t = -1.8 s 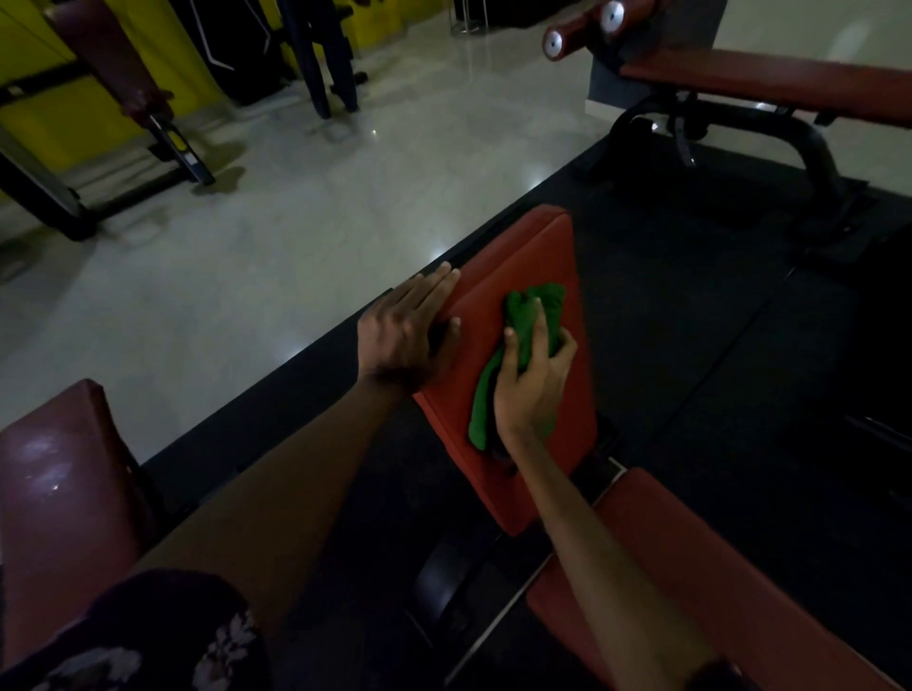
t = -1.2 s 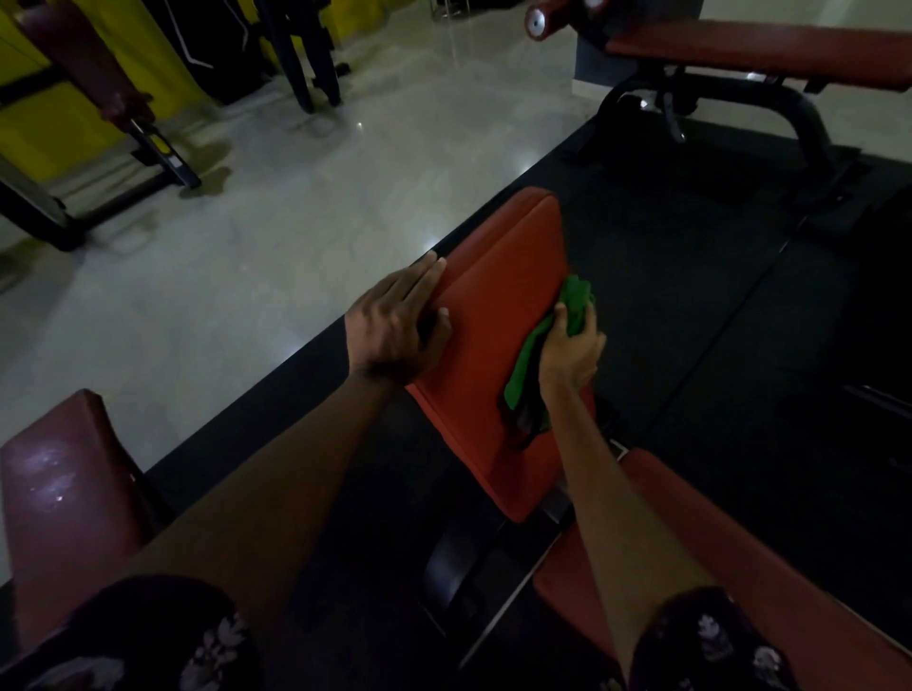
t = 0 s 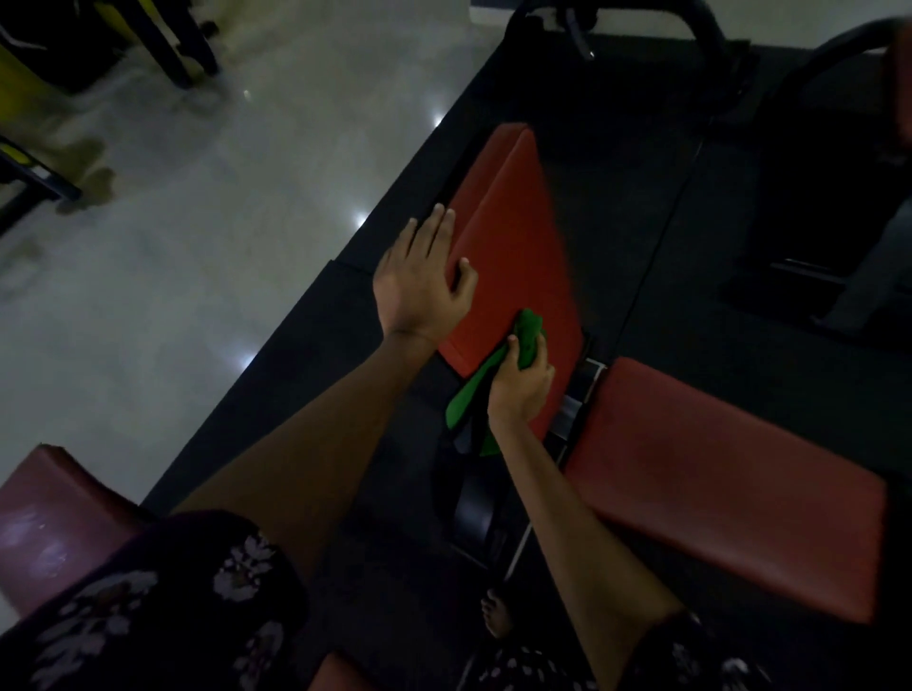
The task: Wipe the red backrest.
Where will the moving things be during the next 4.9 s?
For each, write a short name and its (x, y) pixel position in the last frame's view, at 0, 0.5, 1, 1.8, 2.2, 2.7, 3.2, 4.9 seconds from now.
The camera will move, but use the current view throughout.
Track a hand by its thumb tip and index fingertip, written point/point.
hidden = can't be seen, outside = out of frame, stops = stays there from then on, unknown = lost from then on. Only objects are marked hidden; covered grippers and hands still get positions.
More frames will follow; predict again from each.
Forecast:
green cleaning cloth: (499, 370) (507, 387) (524, 374) (554, 320) (563, 321) (547, 365) (539, 419) (541, 436)
left hand: (460, 257)/(446, 219) (494, 281)/(449, 210) (526, 265)/(499, 191) (523, 248)/(504, 191) (524, 249)/(502, 191) (528, 250)/(506, 190) (527, 252)/(505, 192) (519, 251)/(492, 192)
right hand: (517, 336)/(539, 331) (522, 353)/(538, 346) (535, 341)/(550, 329) (564, 282)/(577, 275) (574, 285)/(586, 282) (559, 345)/(572, 340) (552, 389)/(560, 388) (558, 407)/(559, 410)

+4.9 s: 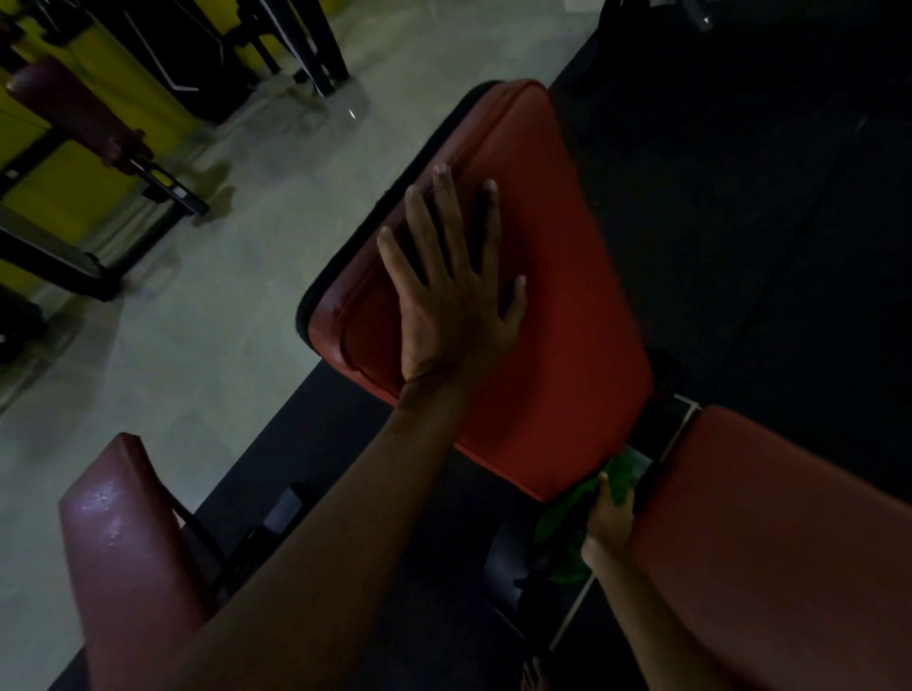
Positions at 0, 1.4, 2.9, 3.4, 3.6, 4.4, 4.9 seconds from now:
green cleaning cloth: (581, 507) (592, 416) (601, 192) (610, 244) (632, 252) (642, 294) (660, 353)
left hand: (515, 269)/(469, 184) (524, 273)/(478, 182) (567, 127)/(509, 95) (550, 129)/(501, 93) (551, 125)/(505, 88) (589, 189)/(559, 126) (582, 188)/(552, 141)
right hand: (606, 472)/(610, 474) (614, 353)/(628, 348) (572, 153)/(561, 147) (597, 227)/(586, 221) (603, 236)/(597, 222) (620, 277)/(615, 265) (636, 329)/(629, 325)

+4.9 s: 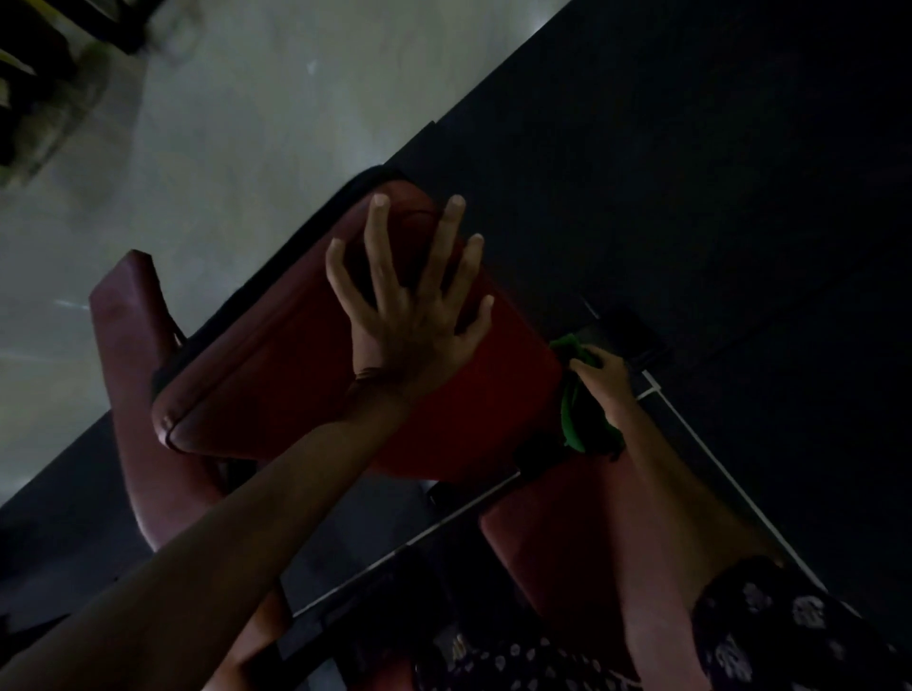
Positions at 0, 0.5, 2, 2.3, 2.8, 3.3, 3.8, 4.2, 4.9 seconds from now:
green cleaning cloth: (580, 395) (584, 417) (363, 290) (433, 266) (369, 323) (306, 379) (177, 454) (219, 429) (313, 459)
left hand: (483, 294)/(465, 231) (483, 293)/(466, 235) (253, 450)/(159, 376) (246, 443)/(147, 380) (241, 444)/(136, 390) (244, 453)/(150, 403) (331, 483)/(248, 452) (390, 473)/(320, 451) (448, 481)/(384, 456)
right hand: (570, 363)/(568, 354) (579, 375)/(576, 375) (269, 289)/(270, 222) (331, 256)/(338, 176) (285, 284)/(297, 211) (229, 353)/(225, 287) (132, 457)/(113, 417) (227, 447)/(175, 436) (309, 471)/(289, 464)

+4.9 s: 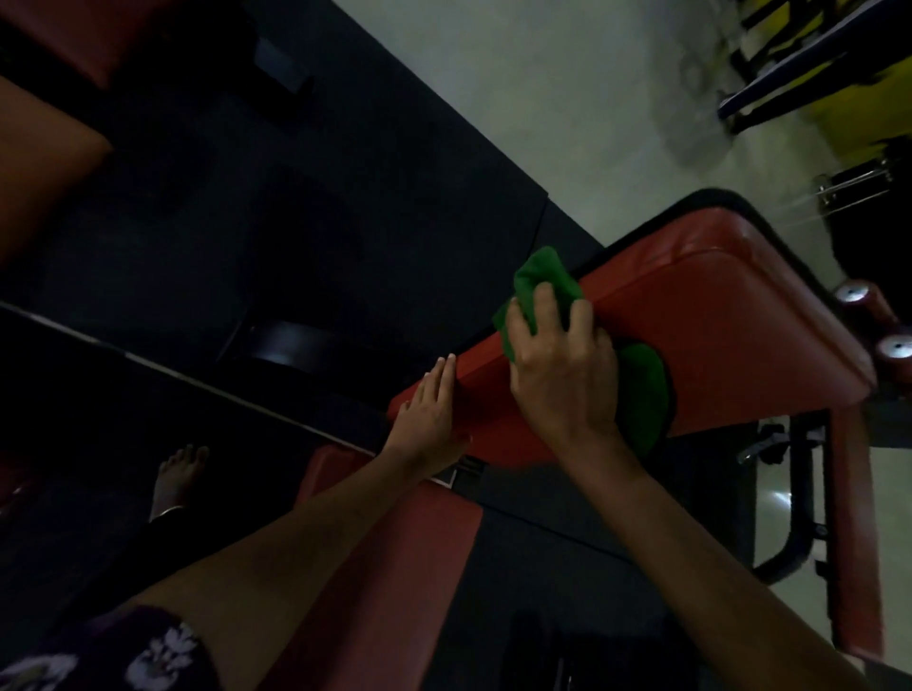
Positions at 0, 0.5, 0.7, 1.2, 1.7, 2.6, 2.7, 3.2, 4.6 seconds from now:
green cleaning cloth: (581, 345) (554, 352) (527, 366) (505, 373) (490, 392) (454, 422) (485, 409) (559, 383) (741, 345)
left hand: (472, 433)/(447, 353) (457, 410)/(427, 368) (453, 412)/(424, 371) (434, 417)/(411, 372) (405, 433)/(391, 391) (411, 428)/(399, 395) (434, 430)/(405, 384) (479, 433)/(445, 361) (658, 319)/(753, 204)
right hand: (536, 332)/(530, 305) (523, 339)/(517, 315) (492, 358)/(487, 338) (474, 370)/(472, 347) (462, 383)/(452, 364) (431, 413)/(417, 394) (447, 401)/(434, 384) (522, 359)/(514, 349) (788, 296)/(840, 240)

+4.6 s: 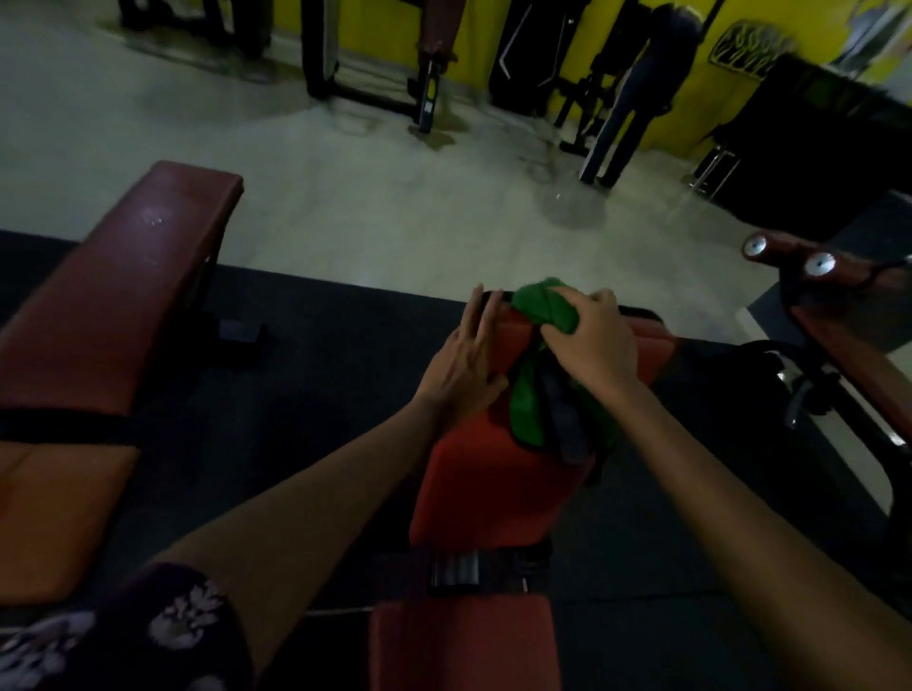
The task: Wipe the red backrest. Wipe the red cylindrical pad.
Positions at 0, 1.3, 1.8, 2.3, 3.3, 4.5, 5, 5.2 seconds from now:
green cleaning cloth: (553, 363) (610, 390) (462, 515) outside hidden hidden hidden hidden
left hand: (502, 374)/(503, 293) (513, 349)/(512, 288) (331, 461)/(321, 431) outside unknown
right hand: (551, 326)/(559, 285) (592, 352)/(604, 321) (417, 468)/(411, 419) outside unknown

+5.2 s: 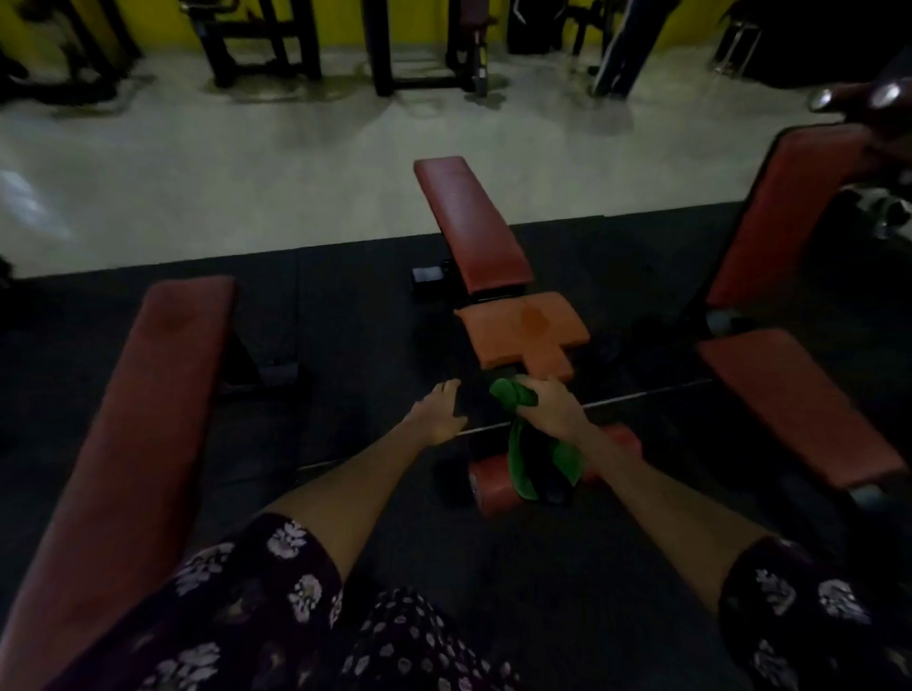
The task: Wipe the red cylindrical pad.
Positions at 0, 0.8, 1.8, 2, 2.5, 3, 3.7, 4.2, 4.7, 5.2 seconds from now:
green cleaning cloth: (536, 439) (485, 486) (513, 480) (524, 476) (535, 473) (532, 482) (533, 491) (518, 506) (533, 509) (539, 503)
left hand: (466, 421)/(456, 381) (434, 446)/(444, 407) (489, 499)/(485, 457) (492, 505)/(486, 458) (492, 509)/(488, 457) (490, 509)/(489, 456) (502, 466)/(492, 459) (507, 481)/(520, 469) stops
right hand: (515, 410)/(515, 384) (477, 455)/(492, 432) (504, 472)/(516, 458) (516, 465)/(528, 454) (527, 459)/(539, 448) (530, 477)/(543, 466) (529, 488)/(545, 481) (520, 503)/(535, 504) (541, 505)/(552, 505) (543, 497)/(554, 497)

